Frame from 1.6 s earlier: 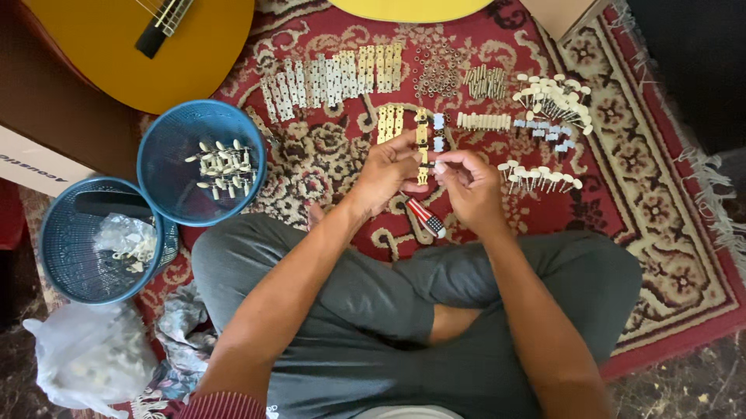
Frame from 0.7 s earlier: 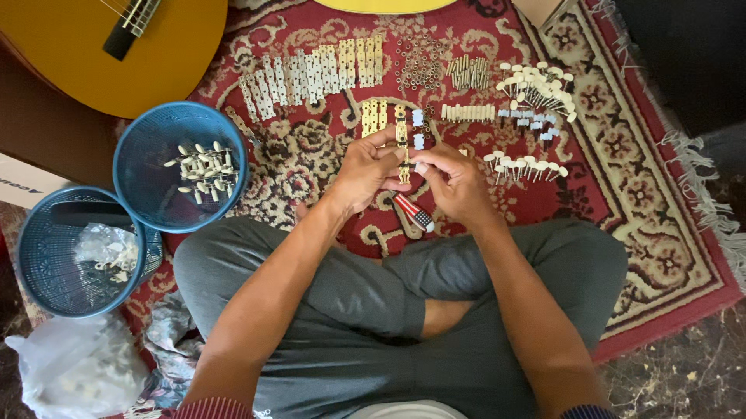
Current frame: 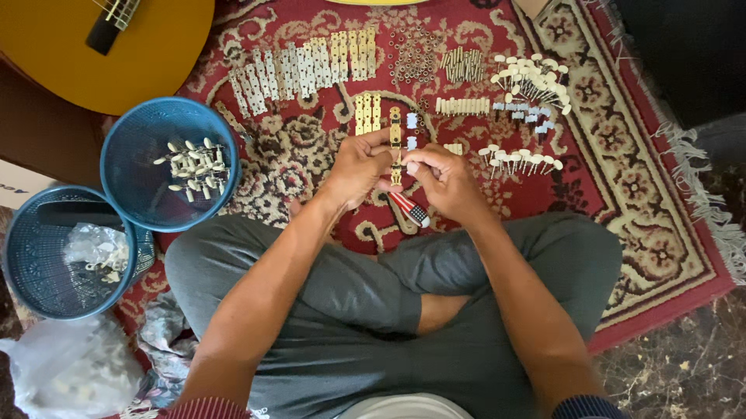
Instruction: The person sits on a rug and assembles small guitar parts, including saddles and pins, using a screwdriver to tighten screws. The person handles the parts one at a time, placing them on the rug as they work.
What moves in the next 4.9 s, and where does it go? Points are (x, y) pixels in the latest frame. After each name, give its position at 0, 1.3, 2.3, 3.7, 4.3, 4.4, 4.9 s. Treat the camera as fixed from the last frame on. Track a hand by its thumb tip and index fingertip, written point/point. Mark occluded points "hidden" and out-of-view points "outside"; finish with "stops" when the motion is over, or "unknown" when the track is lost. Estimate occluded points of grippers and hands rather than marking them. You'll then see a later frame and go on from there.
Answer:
gold tuner plate with three pale blue knobs: (397, 144) (400, 141) (400, 137) (380, 112) (381, 116) (380, 115) (384, 110)
left hand: (399, 157)/(401, 131) (404, 152)/(404, 121) (402, 150)/(402, 119) (384, 123)/(385, 97) (376, 127)/(385, 101) (376, 130)/(384, 99) (383, 116)/(382, 94)
right hand: (407, 164)/(398, 162) (430, 156)/(419, 156) (418, 165)/(418, 142) (495, 111)/(490, 106) (467, 159)/(461, 143) (466, 159)/(461, 144) (474, 156)/(471, 151)

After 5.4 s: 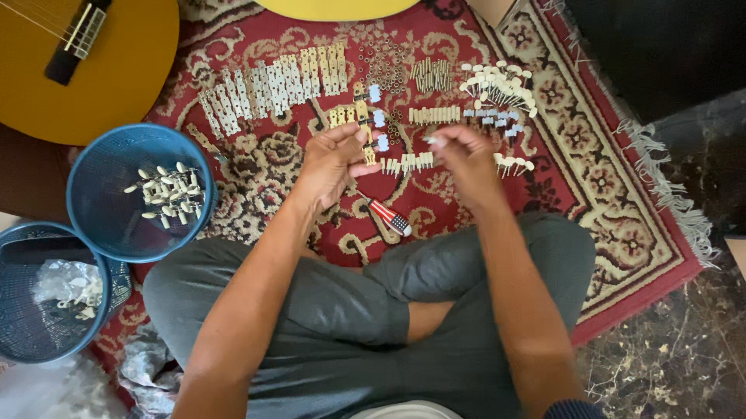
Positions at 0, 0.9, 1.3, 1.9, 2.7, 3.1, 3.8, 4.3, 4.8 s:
gold tuner plate with three pale blue knobs: (366, 123) (378, 139) (372, 144) (365, 141) (374, 140) (353, 134) (359, 136) stops
white tuner post with metal tip: (435, 141) (379, 150) (356, 154) hidden hidden hidden hidden hidden hidden
left hand: (364, 133)/(365, 128) (378, 146)/(379, 139) (371, 154)/(373, 154) (363, 152)/(364, 154) (379, 149)/(379, 147) (352, 147)/(358, 144) (357, 144)/(364, 148) (360, 145)/(369, 146) (360, 143)/(368, 140)
right hand: (435, 143)/(430, 138) (387, 160)/(385, 145) (384, 163)/(383, 147) (371, 173)/(373, 156) (381, 168)/(377, 149) (429, 133)/(433, 123) (400, 142)/(401, 138) (399, 145)/(400, 143) (405, 130)/(404, 128)

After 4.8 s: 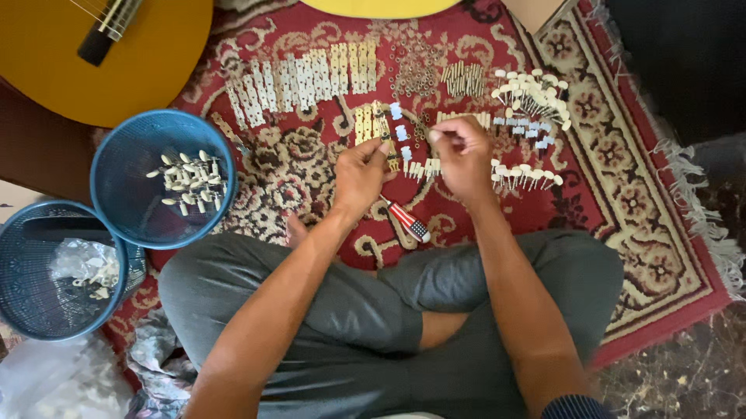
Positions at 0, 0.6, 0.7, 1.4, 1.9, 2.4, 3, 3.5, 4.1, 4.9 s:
left hand: (385, 146)/(393, 143) (392, 146)/(399, 141) (389, 146)/(397, 141) (389, 154)/(398, 152) (388, 157)/(397, 160) (382, 154)/(389, 151) (384, 152)/(393, 149) stops
right hand: (432, 135)/(431, 133) (401, 158)/(401, 159) (400, 158)/(399, 159) (396, 160)/(398, 155) (394, 162)/(392, 157) (418, 154)/(416, 141) (402, 157)/(392, 150) (397, 161)/(391, 156) (397, 165)/(388, 164) (396, 164)/(385, 162)

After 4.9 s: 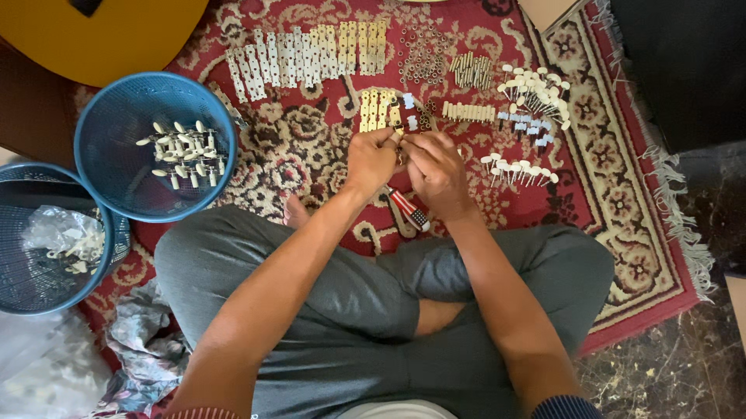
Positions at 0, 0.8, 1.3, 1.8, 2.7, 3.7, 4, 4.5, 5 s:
gold tuner plate with three pale blue knobs: (397, 128) (399, 127) (400, 123) (397, 123) (400, 122) (399, 114) (399, 111) (394, 98) (390, 98)
stars-and-stripes screwdriver: (407, 208) (403, 204) (466, 181) (432, 150) (428, 147) (417, 154) (422, 161) (416, 162) (416, 156)
white tuner post with metal tip: hidden hidden hidden hidden hidden (391, 85) (389, 82) (383, 69) (379, 70)
left hand: (402, 138)/(405, 132) (397, 136)/(402, 131) (396, 137)/(397, 128) (393, 134)/(398, 127) (400, 139)/(404, 130) (398, 131)/(402, 119) (395, 128)/(403, 110) (389, 121)/(395, 110) (381, 115)/(395, 104)
right hand: (410, 150)/(399, 147) (404, 224)/(410, 208) (459, 194)/(470, 177) (439, 152)/(438, 147) (438, 156)/(436, 154) (425, 164)/(428, 164) (424, 176)/(433, 164) (413, 180)/(428, 164) (417, 160)/(422, 157)

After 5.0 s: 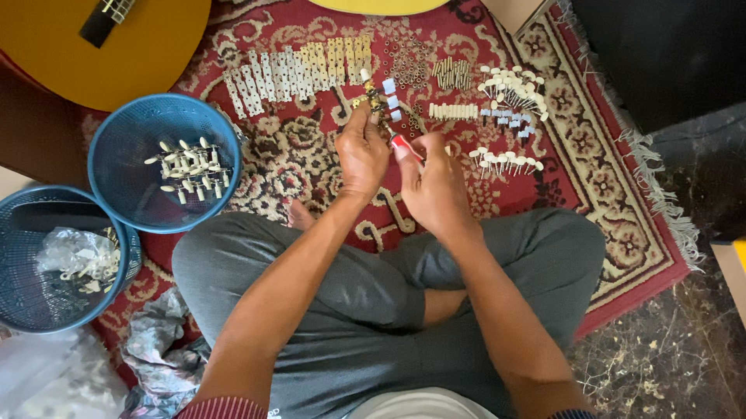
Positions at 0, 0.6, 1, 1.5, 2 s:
white tuner post with metal tip: (365, 76) (349, 81) (356, 79) stops
left hand: (370, 116)/(381, 105) (363, 118)/(372, 117) (365, 115)/(372, 121) stops
right hand: (406, 152)/(410, 149) (417, 147)/(399, 163) (402, 160)/(407, 151) (408, 154)/(404, 148) (403, 158)/(398, 155)

